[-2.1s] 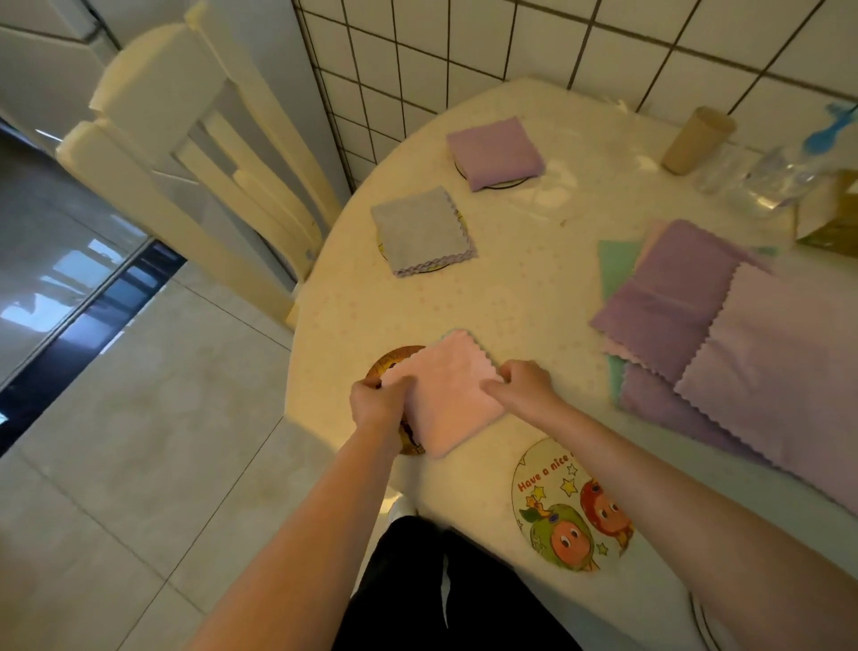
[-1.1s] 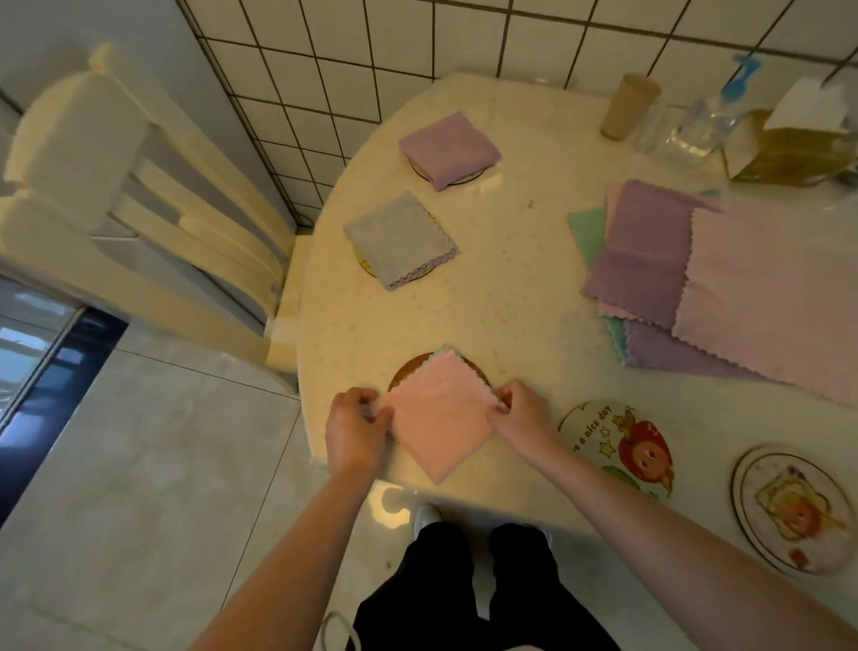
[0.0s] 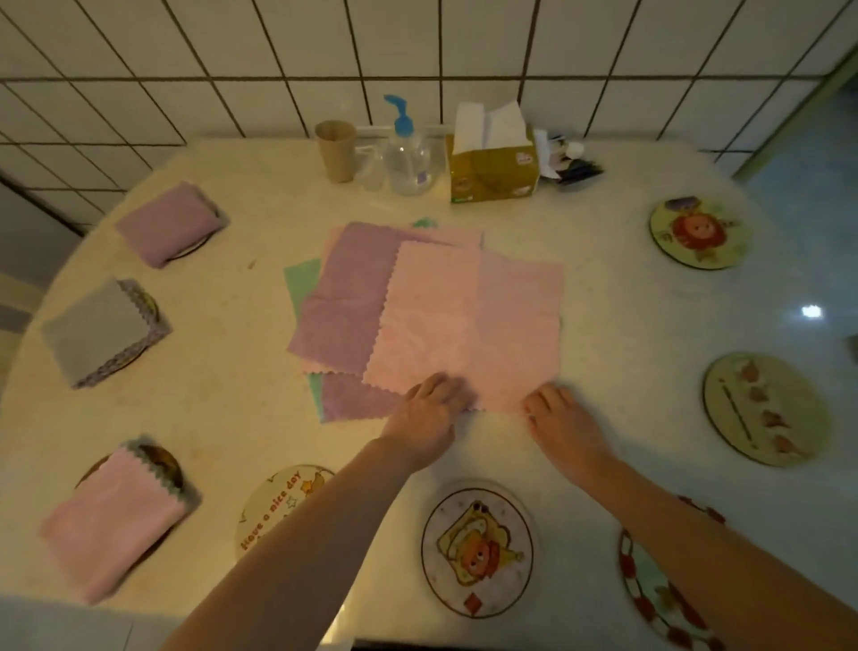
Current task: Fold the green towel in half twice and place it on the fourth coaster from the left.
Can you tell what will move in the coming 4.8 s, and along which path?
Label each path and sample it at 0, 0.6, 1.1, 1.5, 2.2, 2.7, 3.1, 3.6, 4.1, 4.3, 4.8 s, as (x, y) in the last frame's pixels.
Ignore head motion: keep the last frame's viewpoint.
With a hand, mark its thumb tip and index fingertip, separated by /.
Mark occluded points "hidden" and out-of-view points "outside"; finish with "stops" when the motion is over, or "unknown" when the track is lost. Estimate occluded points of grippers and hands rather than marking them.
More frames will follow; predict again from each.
pink and green towel: (468, 326) (475, 297) (424, 291) (354, 483) (344, 528) (368, 488) (368, 482) (356, 488) (358, 489) (358, 488) (342, 519)
left hand: (450, 417)/(474, 386) (412, 359)/(424, 344) (316, 319)/(341, 284) (231, 569)/(258, 529) (221, 567)/(222, 565) (267, 456)/(265, 470) (271, 442)/(269, 451) (333, 592)/(351, 544) (263, 585)/(280, 536) (267, 587)/(284, 531) (371, 632)/(377, 565)
right hand: (545, 447)/(540, 423) (529, 330)/(536, 319) (536, 325)/(525, 316) (424, 600)/(428, 579) (440, 588)/(438, 584) (457, 460)/(461, 458) (456, 451)/(464, 460) (413, 594)/(377, 551) (466, 597)/(434, 566) (469, 583)/(438, 557) (415, 643)/(405, 622)

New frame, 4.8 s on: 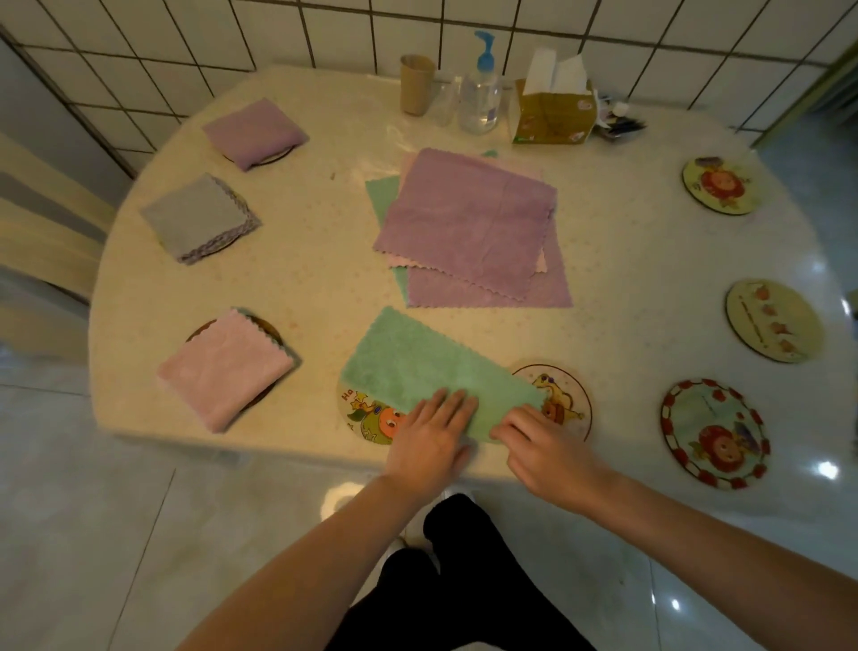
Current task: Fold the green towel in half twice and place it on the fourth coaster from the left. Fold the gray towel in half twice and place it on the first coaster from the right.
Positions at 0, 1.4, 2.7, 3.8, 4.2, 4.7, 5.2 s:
pink and green towel: (436, 376) (410, 367) (412, 367) (390, 397) stops
purple and gray towel: (469, 221) (469, 221) (469, 221) (469, 221) (469, 221) (480, 206) (493, 168)
left hand: (468, 455)/(469, 409) (383, 385)/(395, 386) (394, 400)/(359, 386) (341, 421)/(323, 410) (377, 342)/(371, 321) (487, 288)/(483, 267) (441, 229)/(441, 225)
right hand: (516, 450)/(503, 441) (433, 336)/(450, 341) (444, 330)/(440, 322) (432, 366)/(431, 360) (488, 329)/(481, 324) (526, 307)/(528, 293) (554, 171)/(549, 174)

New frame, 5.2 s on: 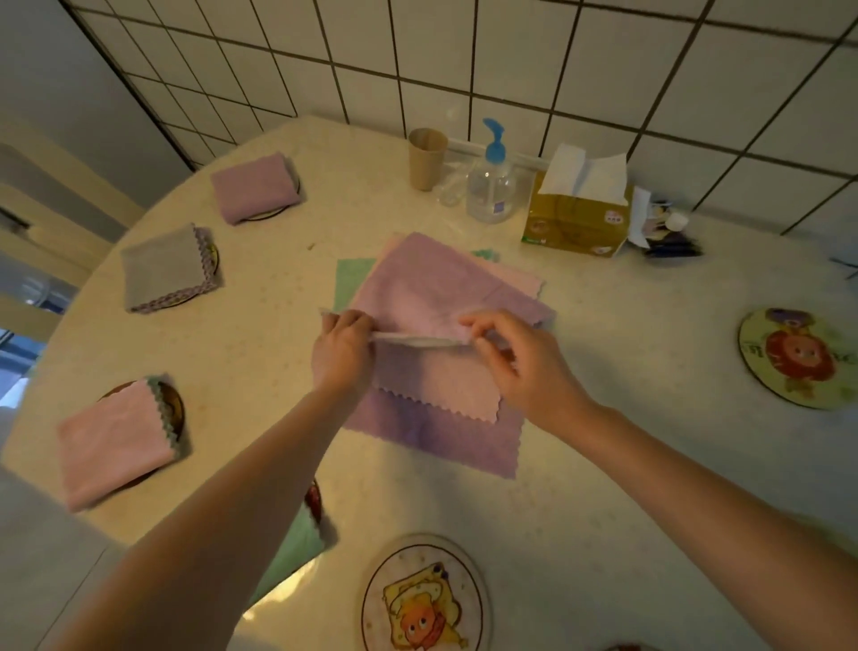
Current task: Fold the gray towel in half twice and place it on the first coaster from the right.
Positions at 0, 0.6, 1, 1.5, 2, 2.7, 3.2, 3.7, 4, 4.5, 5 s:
purple and gray towel: (436, 295) (449, 425) (430, 620) (446, 603) (456, 567) (453, 584) (452, 577) (449, 579) (456, 599) (466, 636) (441, 607)
left hand: (369, 347)/(373, 341) (335, 477)/(346, 460) outside (348, 551)/(345, 531) (374, 485)/(367, 495) outside/(442, 621) outside/(357, 604) outside/(409, 605) outside/(490, 642) outside (422, 645)/outside
right hand: (477, 336)/(471, 337) (562, 553)/(553, 537) outside (579, 646)/(571, 630) (583, 570)/(573, 575) outside/(499, 620) outside outside outside (578, 647)/(509, 640) (488, 601)/(498, 594)

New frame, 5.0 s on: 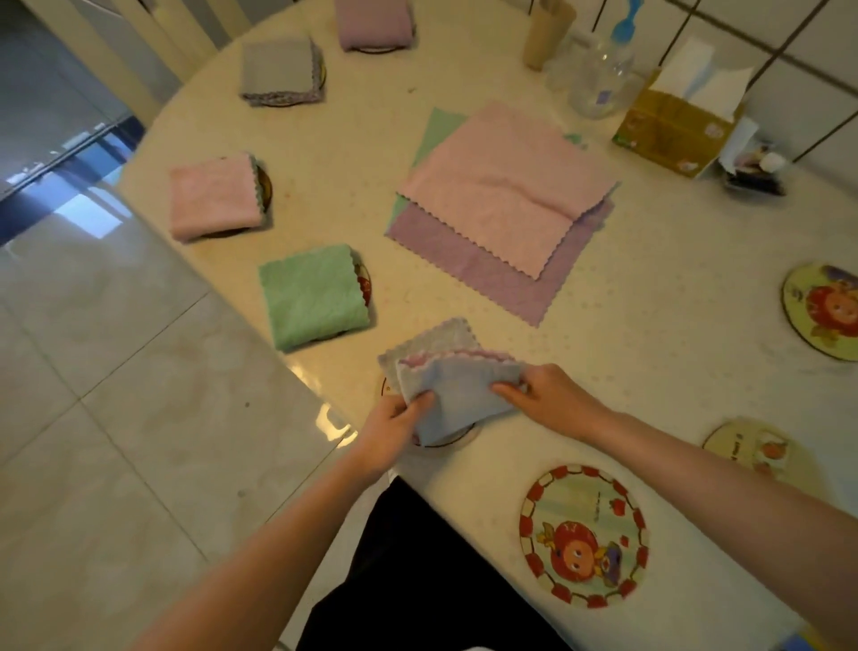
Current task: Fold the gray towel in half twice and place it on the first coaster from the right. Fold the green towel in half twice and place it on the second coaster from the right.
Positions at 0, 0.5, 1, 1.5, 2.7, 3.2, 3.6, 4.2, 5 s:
purple and gray towel: (453, 383) (444, 375) (446, 376) (443, 375) (427, 406) stops
pink and green towel: (509, 185) (509, 185) (509, 185) (509, 185) (509, 185) (509, 182) (519, 162) (605, 296) (619, 453)
left hand: (434, 394)/(431, 423) (418, 379)/(421, 395) (395, 357)/(379, 337) (394, 352)/(391, 342) (388, 325)/(393, 310) (462, 250)/(479, 227) (449, 196)/(461, 181) (516, 312)/(523, 302) (529, 447)/(539, 428)
right hand: (494, 384)/(501, 390) (470, 357)/(494, 358) (456, 331)/(479, 325) (474, 374)/(496, 366) (514, 358)/(513, 355) (532, 273)/(529, 266) (573, 189)/(567, 190) (718, 400)/(717, 368) (738, 539)/(739, 535)

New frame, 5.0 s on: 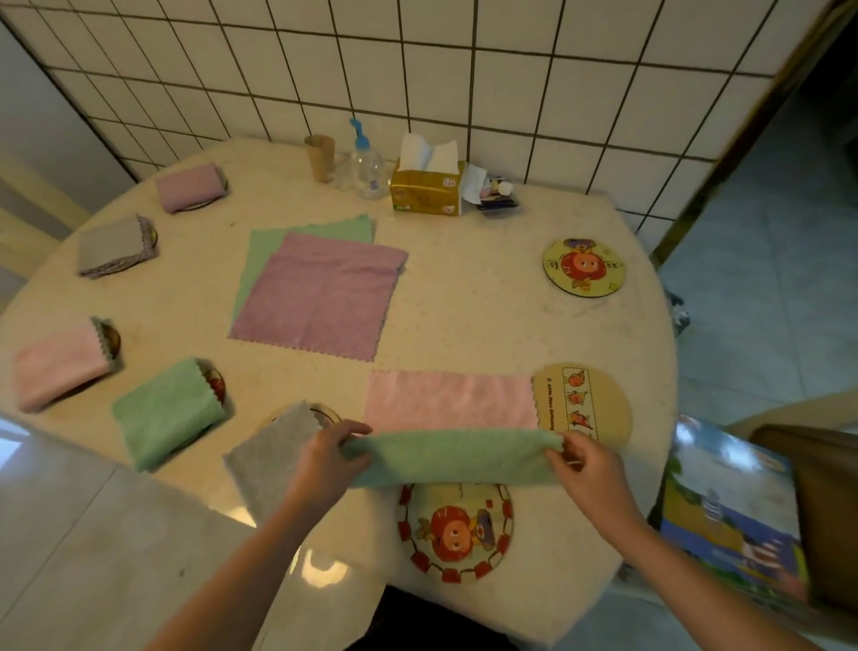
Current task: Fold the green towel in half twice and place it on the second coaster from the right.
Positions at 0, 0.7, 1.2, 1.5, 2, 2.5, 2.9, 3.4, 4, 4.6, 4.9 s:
pink and green towel: (453, 430) (452, 406) (457, 397) (451, 405) (451, 409) (454, 406) (483, 471) (477, 469) (449, 448) stops
left hand: (372, 455)/(372, 434) (378, 371)/(373, 375) (386, 399)/(397, 376) (422, 471)/(438, 441) (388, 478)/(390, 450) (426, 451)/(410, 421) (493, 554)/(494, 520) (490, 529)/(493, 491) (418, 453)/(427, 468) (394, 427)/(386, 440) (402, 431)/(383, 427)
right hand: (546, 453)/(545, 450) (538, 392)/(539, 396) (528, 393)/(528, 369) (526, 499)/(480, 443) (552, 499)/(509, 450) (538, 444)/(505, 430) (534, 564)/(521, 554) (558, 484)/(502, 470) (473, 417)/(476, 417) (467, 412)/(483, 420) (481, 421)/(499, 417)

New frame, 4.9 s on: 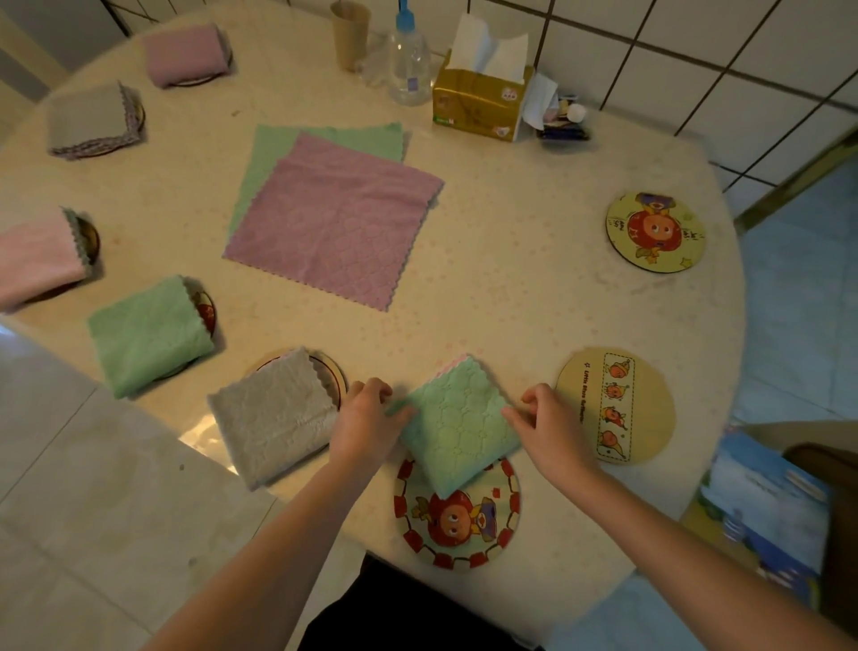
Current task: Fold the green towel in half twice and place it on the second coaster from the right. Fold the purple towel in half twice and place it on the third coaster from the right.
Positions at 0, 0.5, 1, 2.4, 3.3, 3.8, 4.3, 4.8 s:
pink and green towel: (459, 424) (458, 424) (478, 439) (474, 506) stops
purple and gray towel: (337, 219) (337, 219) (337, 219) (337, 219) (331, 204) (348, 197) (356, 318) (370, 298)
left hand: (411, 401)/(389, 391) (411, 414)/(393, 404) (425, 437)/(412, 436) (340, 384)/(364, 352) (284, 271)/(300, 245) (233, 204)/(253, 187) (237, 353)/(260, 344) (284, 259)/(274, 268)
right hand: (503, 404)/(523, 401) (478, 437)/(513, 417) (525, 464)/(531, 443) (467, 401)/(458, 395) (358, 245)/(362, 244) (396, 223)/(396, 197) (414, 415)/(400, 398) (446, 310)/(448, 330)

